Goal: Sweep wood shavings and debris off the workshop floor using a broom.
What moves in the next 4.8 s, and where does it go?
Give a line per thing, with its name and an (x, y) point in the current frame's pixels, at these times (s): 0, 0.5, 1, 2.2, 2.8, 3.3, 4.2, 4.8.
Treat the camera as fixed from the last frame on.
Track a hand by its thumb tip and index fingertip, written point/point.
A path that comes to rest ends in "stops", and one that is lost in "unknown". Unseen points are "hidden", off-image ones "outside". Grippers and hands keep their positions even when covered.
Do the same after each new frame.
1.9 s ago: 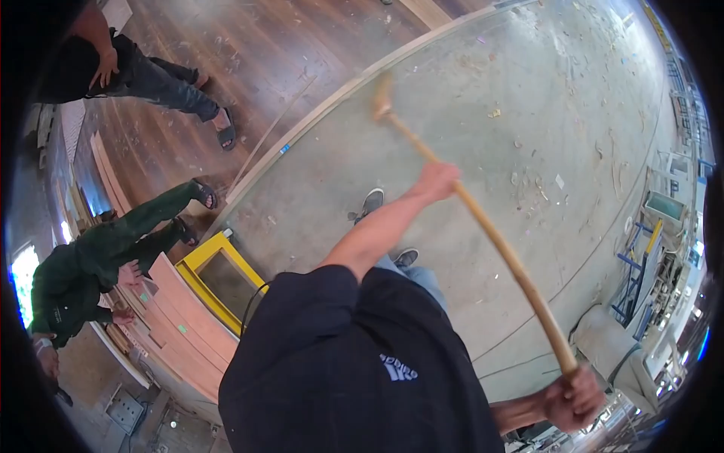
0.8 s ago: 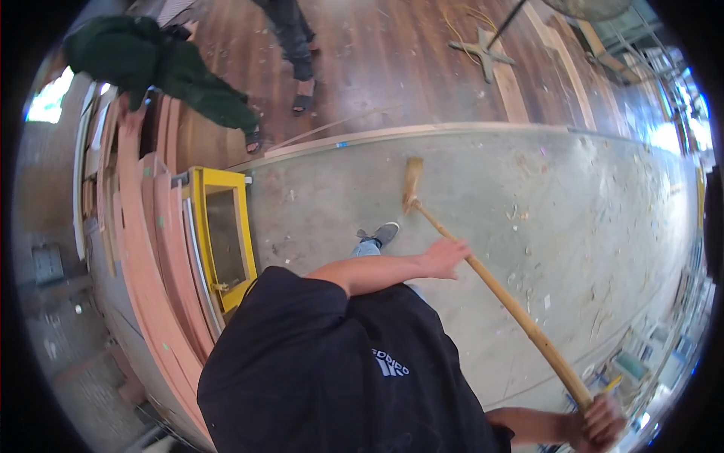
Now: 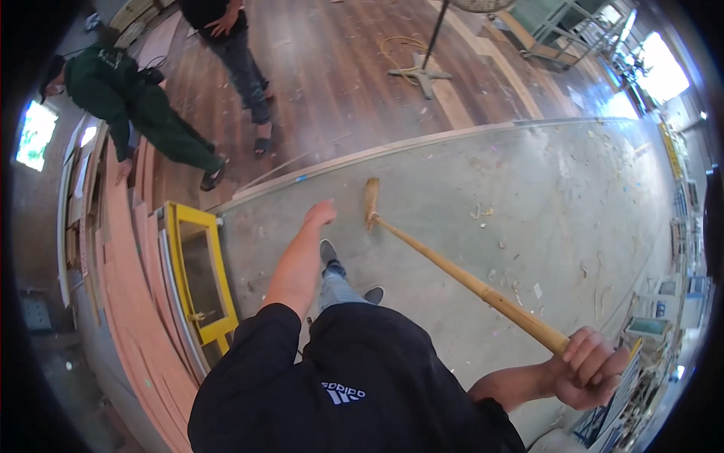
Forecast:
broom with bamboo handle: (466, 279) (456, 293) (460, 289) (540, 367) (420, 324) (352, 332) (340, 319) (347, 339)
left hand: (328, 213)/(332, 200) (350, 206)/(353, 191) (355, 208)/(357, 195) (345, 279)/(342, 269) (414, 284)/(410, 278) (385, 285)/(380, 280) (380, 282)/(373, 282) (376, 289)/(371, 285)
right hand: (617, 381)/(598, 380) (590, 415)/(572, 409) (583, 415)/(568, 408) (546, 431)/(537, 422) outside outside outside outside

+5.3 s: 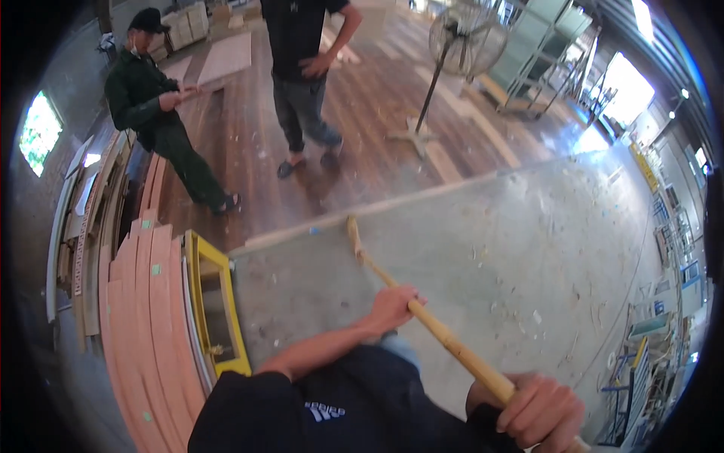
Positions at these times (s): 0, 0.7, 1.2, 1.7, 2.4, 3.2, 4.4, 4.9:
broom with bamboo handle: (430, 322) (386, 300) (546, 276) (533, 293) (502, 226) (526, 211) (526, 192) (563, 193)
left hand: (424, 303)/(413, 302) (351, 300)/(342, 302) (535, 288)/(531, 289) (516, 292)/(513, 291) (474, 246)/(469, 245) (501, 237)/(495, 238) (494, 214)/(492, 213) (552, 215)/(551, 215)
right hand: outside/(537, 447) (492, 295)/(488, 310) (649, 293)/(645, 306) unknown

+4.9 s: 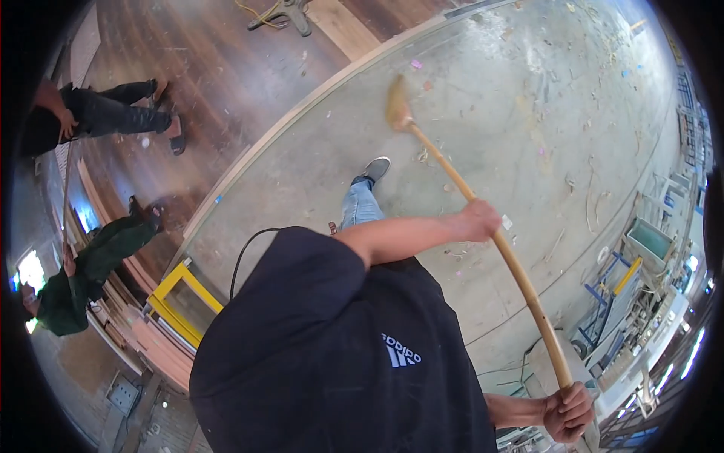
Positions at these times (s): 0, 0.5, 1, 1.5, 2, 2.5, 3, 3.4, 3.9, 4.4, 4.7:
broom with bamboo handle: (503, 247) (486, 225) (545, 229) (516, 199) (599, 229) (481, 159) (341, 188) (422, 111) (520, 43) outside (407, 35)
left hand: (488, 231)/(487, 229) (458, 210)/(455, 205) (522, 206)/(522, 204) (487, 184)/(479, 182) (584, 211)/(582, 202) (448, 285)/(423, 270) (405, 225)/(383, 214) (496, 39)/(476, 24) outside unknown
right hand: (583, 426)/(570, 425) (604, 418)/(595, 409) (593, 421)/(578, 418) (608, 373)/(591, 375) (583, 437)/(617, 392) (422, 237)/(401, 215) (342, 250)/(336, 243) (403, 136)/(400, 133) (509, 57)/(506, 55) (434, 97)/(427, 94) (386, 113)/(382, 112)

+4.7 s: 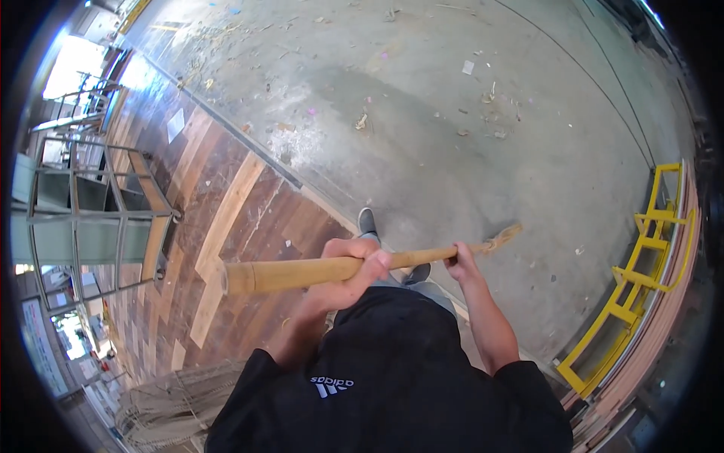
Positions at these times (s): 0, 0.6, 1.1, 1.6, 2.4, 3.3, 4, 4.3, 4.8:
broom with bamboo handle: (402, 259) (262, 143) (383, 197) (292, 114) (469, 153) (507, 132) (432, 71) (430, 50) (465, 113)
left hand: (381, 259)/(377, 270) (112, 202)/(120, 221) (345, 166)/(342, 168) (63, 146)/(85, 136) (458, 108)/(448, 121) (483, 64)/(480, 75) (452, 29)/(439, 50) outside (490, 40)/(491, 58)
right hand: (451, 238)/(451, 242) (279, 137)/(277, 142) (435, 198)/(432, 203) (293, 115)/(289, 120) (468, 172)/(468, 176) (520, 157)/(517, 163) (401, 76)/(400, 78) (405, 62)/(399, 68) (478, 139)/(480, 142)

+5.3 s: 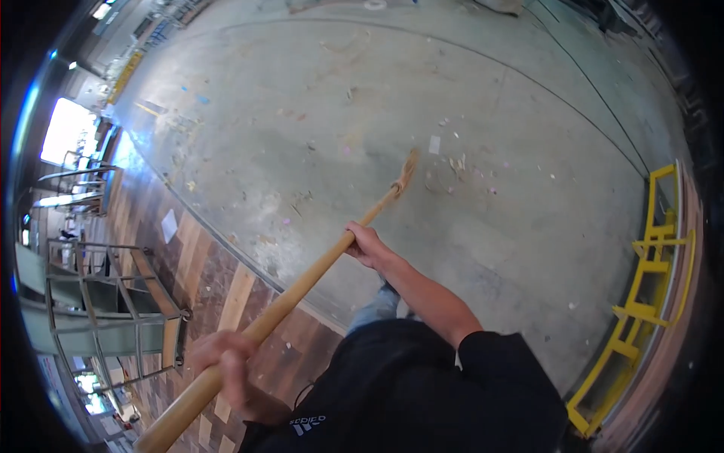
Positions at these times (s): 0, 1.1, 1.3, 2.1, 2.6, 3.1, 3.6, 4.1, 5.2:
broom with bamboo handle: (328, 259) (404, 103) (426, 89) (452, 126) (469, 146) (467, 122) (449, 94) (533, 157) (548, 66)
left hand: (235, 354)/(241, 358) (401, 81)/(396, 98) (403, 4)/(387, 33) (464, 76)/(466, 95) (439, 60)/(436, 75) (474, 79)/(474, 92) (345, 3)/(343, 24) (539, 98)/(531, 105) outside
right hand: (346, 227)/(348, 234) (400, 107)/(401, 110) (406, 111)/(403, 117) (444, 137)/(447, 141) (485, 172)/(482, 178) (464, 133)/(464, 137) (458, 117)/(454, 123) (552, 199)/(552, 200) (536, 96)/(536, 98)

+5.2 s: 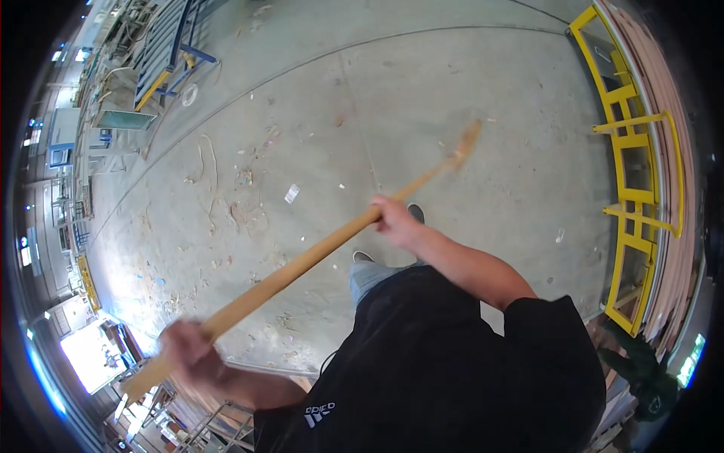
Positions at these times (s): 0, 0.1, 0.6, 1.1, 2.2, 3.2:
broom with bamboo handle: (339, 237) (354, 231) (268, 252) (280, 280) (370, 192) (293, 111)
left hand: (166, 339)/(184, 348) (239, 296)/(247, 304) (235, 364)/(249, 378) (168, 350)/(184, 358) (282, 205)/(286, 217) (86, 226)/(99, 237)
right hand: (372, 200)/(373, 207) (400, 191)/(401, 195) (274, 224)/(277, 227) (327, 242)/(329, 244) (430, 166)/(431, 171) (327, 118)/(333, 126)

